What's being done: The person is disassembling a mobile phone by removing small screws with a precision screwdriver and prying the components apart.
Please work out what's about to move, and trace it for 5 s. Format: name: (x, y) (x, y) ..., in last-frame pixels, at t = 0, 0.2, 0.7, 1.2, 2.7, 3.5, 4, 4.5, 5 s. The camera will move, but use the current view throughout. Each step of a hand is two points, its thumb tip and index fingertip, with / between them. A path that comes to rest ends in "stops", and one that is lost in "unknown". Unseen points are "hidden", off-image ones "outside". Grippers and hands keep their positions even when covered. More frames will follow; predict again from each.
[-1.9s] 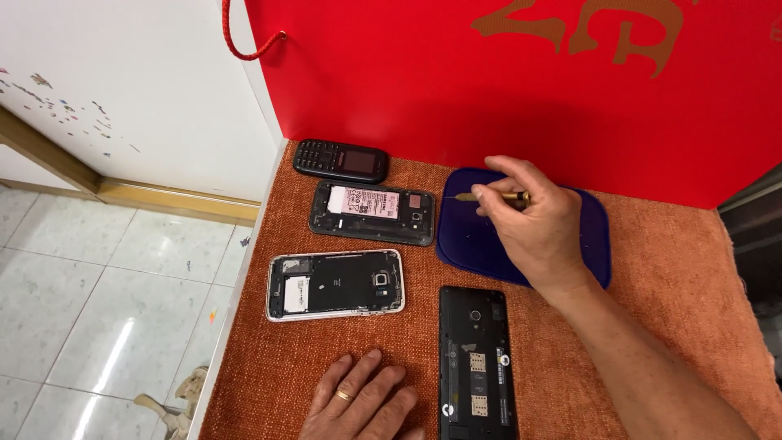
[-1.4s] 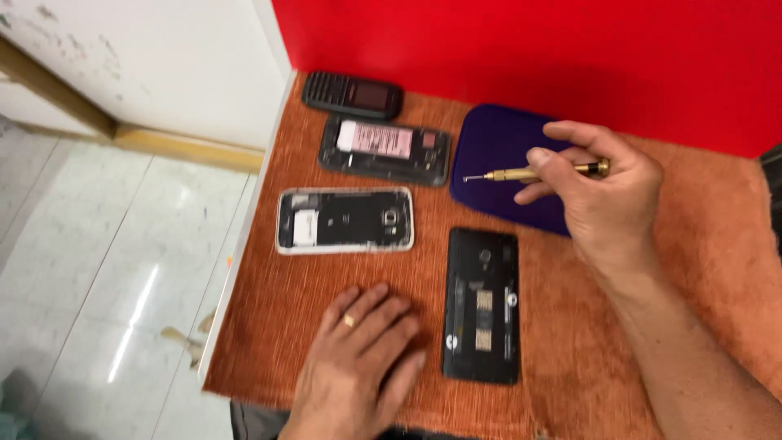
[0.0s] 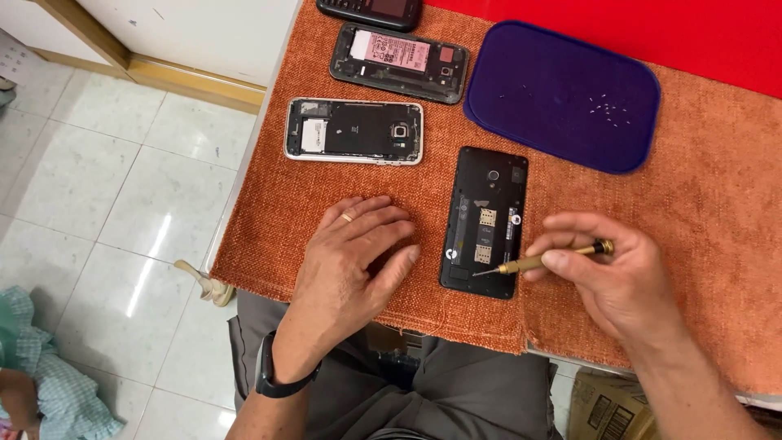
gold precision screwdriver: (541, 260) (541, 273) (514, 280) (511, 282) (518, 283) (513, 285) (514, 288) (519, 281) (518, 269)
left hand: (417, 256)/(415, 230) (417, 254)/(414, 230) (417, 256)/(413, 232) (416, 260)/(412, 233) (438, 308)/(441, 290) (431, 302)/(434, 292) (435, 304)/(435, 278) stops
right hand: (556, 257)/(548, 221) (551, 273)/(546, 239) (522, 281)/(522, 254) (517, 285)/(518, 257) (524, 283)/(527, 260) (519, 290)/(523, 262) (521, 289)/(526, 261) (526, 272)/(538, 228) (527, 254)/(534, 215)

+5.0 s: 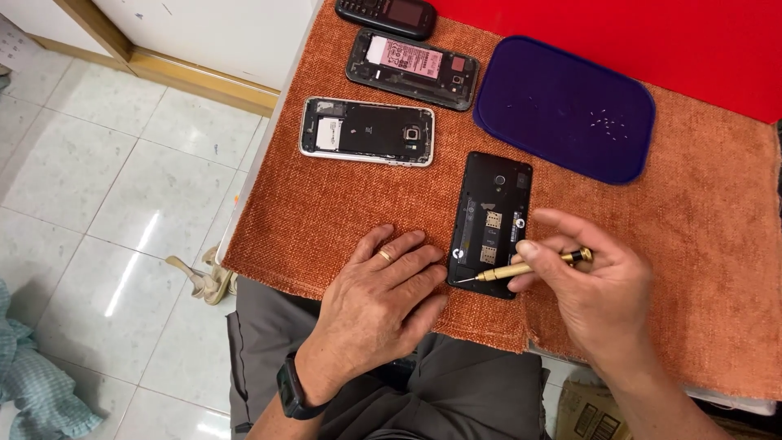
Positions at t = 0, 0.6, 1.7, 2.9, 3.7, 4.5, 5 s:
gold precision screwdriver: (523, 268) (523, 267) (522, 290) (524, 291) (549, 269) (513, 291) (507, 291)
right hand: (532, 253)/(539, 216) (530, 252)/(536, 214) (536, 298)/(549, 246) (533, 299)/(546, 248) (579, 268)/(595, 216) (525, 291)/(556, 261) (520, 293)/(552, 261)

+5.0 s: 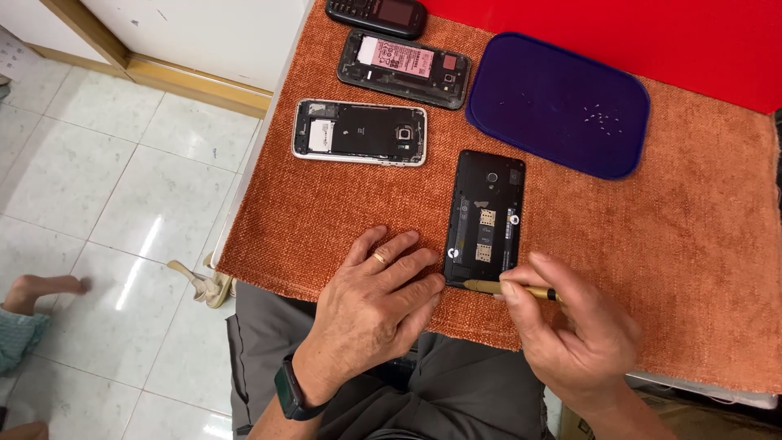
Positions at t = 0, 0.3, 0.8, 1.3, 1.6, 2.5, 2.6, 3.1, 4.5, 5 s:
gold precision screwdriver: (497, 288) (493, 286) hidden hidden hidden hidden hidden hidden (450, 284) (442, 283)
left hand: (436, 294)/(439, 282) (436, 297)/(439, 284) (431, 294)/(435, 279) (422, 288)/(429, 273) (419, 286)/(427, 274) (420, 280)/(427, 267) (418, 281)/(426, 267) (415, 279)/(423, 267) (381, 249)/(409, 196) (378, 243)/(410, 221)
right hand: (511, 290)/(541, 258) (505, 286)/(530, 254) (472, 312)/(418, 264) (448, 267)/(427, 254) (446, 268)/(413, 236) (447, 266)/(414, 224) (450, 279)/(406, 236) (449, 271)/(409, 238) (462, 277)/(444, 244) (465, 289)/(433, 256)

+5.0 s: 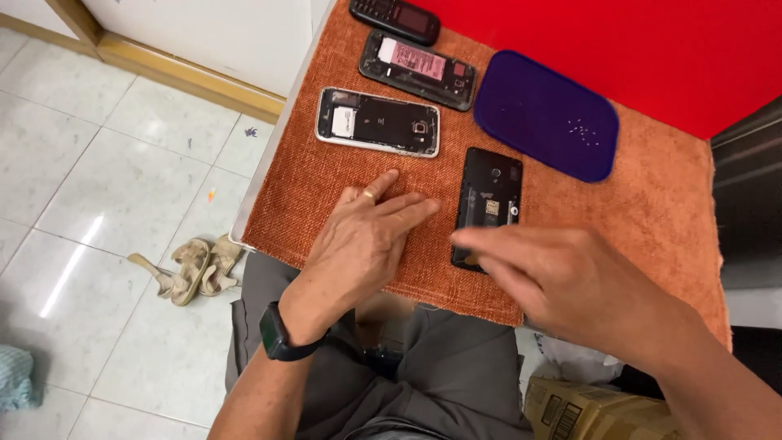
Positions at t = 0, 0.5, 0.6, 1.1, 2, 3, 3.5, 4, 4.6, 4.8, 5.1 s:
left hand: (403, 228)/(433, 210) (420, 238)/(455, 211) (437, 250)/(475, 221) (430, 236)/(452, 218) (425, 251)/(452, 241) (429, 250)/(457, 232) (427, 254)/(455, 240) (426, 253)/(461, 235) (429, 259)/(461, 236) stops
right hand: (492, 265)/(465, 235) (496, 270)/(460, 242) (492, 269)/(463, 245) (494, 283)/(462, 250) (480, 261)/(454, 228) (481, 265)/(453, 225) (488, 273)/(446, 236) (485, 264)/(470, 243) (480, 265)/(450, 235) (488, 278)/(435, 249) (491, 282)/(447, 249)

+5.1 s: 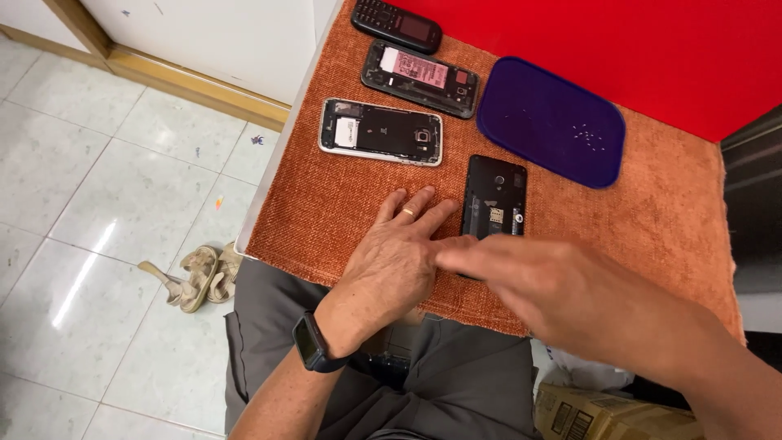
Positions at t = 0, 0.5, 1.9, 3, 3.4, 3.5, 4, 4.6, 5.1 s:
right hand: (494, 290)/(449, 257) (496, 286)/(463, 254) (490, 277)/(464, 243) (488, 269)/(466, 234) (502, 288)/(491, 263) (505, 287)/(506, 273) (502, 284)/(489, 283) (509, 277)/(504, 274) (522, 274)/(484, 250)

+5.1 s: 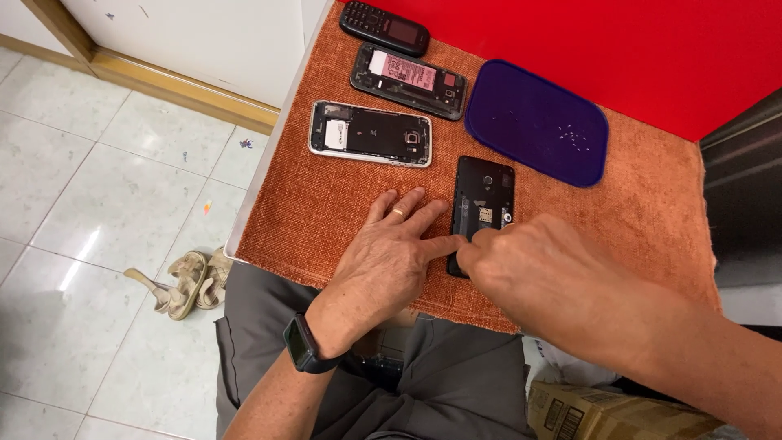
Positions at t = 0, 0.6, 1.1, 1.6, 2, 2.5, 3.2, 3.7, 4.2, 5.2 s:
gold precision screwdriver: hidden (449, 264) (526, 280) (520, 274) (501, 268) (491, 266) (473, 266) (470, 266) (468, 268) (475, 268)
right hand: (509, 270)/(472, 247) (474, 268)/(461, 268) (523, 291)/(522, 293) (513, 278)/(519, 244) (499, 268)/(509, 238) (488, 275)/(474, 236) (485, 268)/(461, 226) (485, 260)/(472, 232) (486, 266)/(465, 240) (491, 270)/(471, 247)

